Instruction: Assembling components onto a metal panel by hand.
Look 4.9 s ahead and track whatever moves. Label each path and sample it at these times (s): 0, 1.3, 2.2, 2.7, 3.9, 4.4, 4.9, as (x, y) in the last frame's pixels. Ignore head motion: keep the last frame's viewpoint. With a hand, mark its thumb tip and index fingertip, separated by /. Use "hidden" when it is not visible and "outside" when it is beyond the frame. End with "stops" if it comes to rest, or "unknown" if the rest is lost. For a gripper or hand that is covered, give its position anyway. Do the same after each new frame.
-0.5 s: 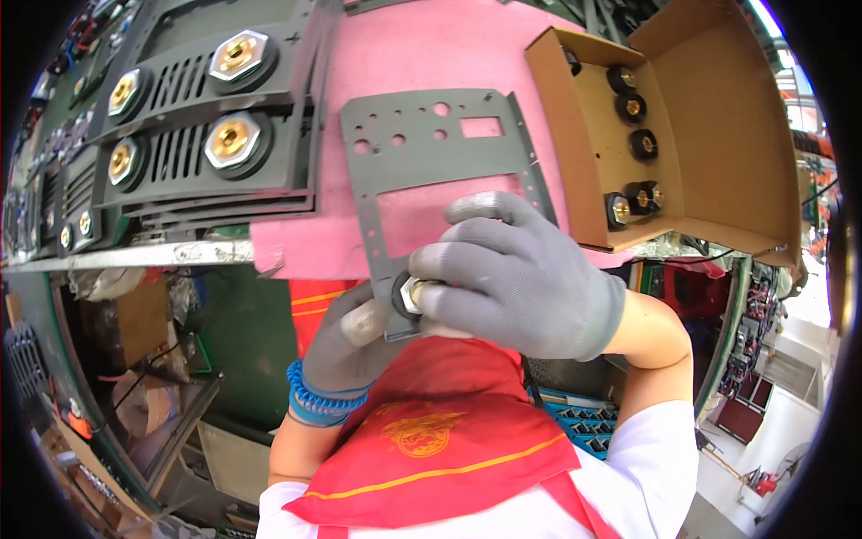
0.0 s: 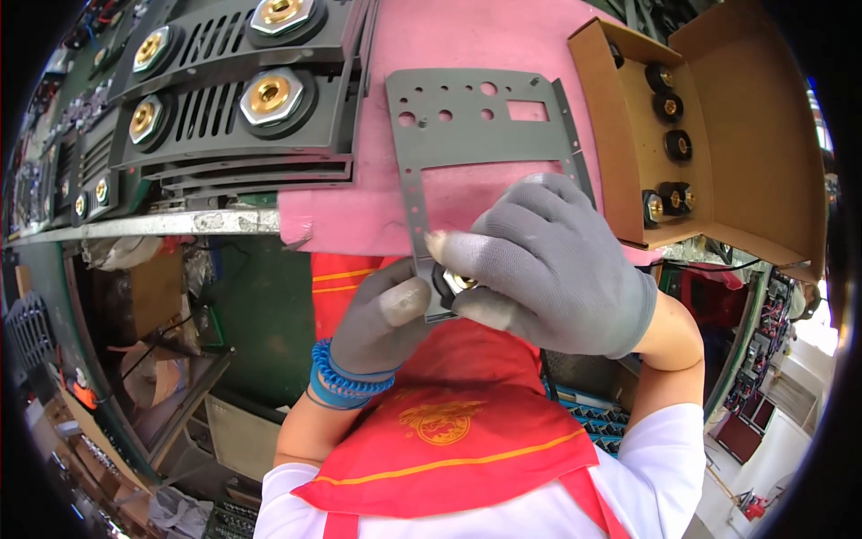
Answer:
gray metal panel with cutouts: (492, 175) (460, 147) stops
black and brass socket with hex nut: (455, 280) (404, 218) stops
black and brass socket with hex nut: hidden (683, 86) (467, 299) (469, 315) (483, 338) (491, 333) (474, 365)
left hand: (405, 287)/(466, 254) (436, 372)/(459, 330) (450, 345)/(446, 307) (411, 325)/(454, 299) (442, 319)/(480, 327) (459, 329)/(484, 324) (447, 325)/(481, 343)
right hand: (465, 303)/(464, 257) (673, 93)/(662, 56) (488, 335)/(487, 292) (484, 379)/(459, 394) (494, 373)/(507, 354) (513, 374)/(521, 347) (508, 381)/(505, 371)

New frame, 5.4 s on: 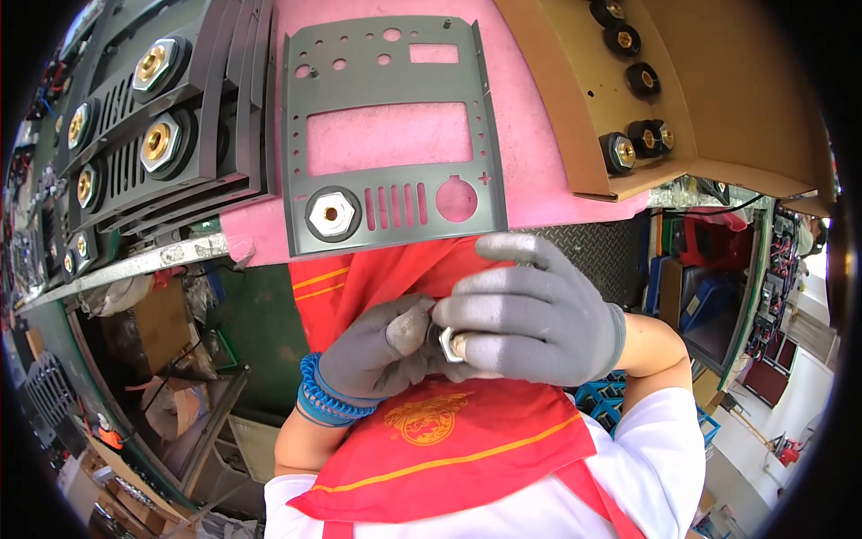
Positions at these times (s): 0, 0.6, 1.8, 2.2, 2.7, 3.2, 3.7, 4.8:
gray metal panel with cutouts: (391, 132) (409, 165) (417, 170) (420, 155) (425, 156) (430, 150) (431, 153) (422, 159)
black and brass socket with hex nut: (333, 213) (324, 223) (334, 231) (340, 227) (349, 226) (350, 223) (350, 235) (349, 234)
black and brass socket with hex nut: (447, 342) (435, 288) (449, 272) (461, 257) (471, 248) (474, 250) (464, 257) (466, 256)
left hand: (407, 314)/(470, 322) (406, 270)/(434, 244) (407, 291)/(444, 236) (425, 287)/(452, 224) (436, 284)/(459, 219) (434, 285)/(459, 218) (437, 257)/(439, 236) (443, 281)/(440, 234)
right hand: (473, 367)/(470, 351) (450, 315)/(441, 290) (488, 308)/(466, 270) (498, 280)/(480, 256) (494, 281)/(485, 246) (494, 285)/(482, 247) (505, 288)/(467, 267) (507, 287)/(460, 261)

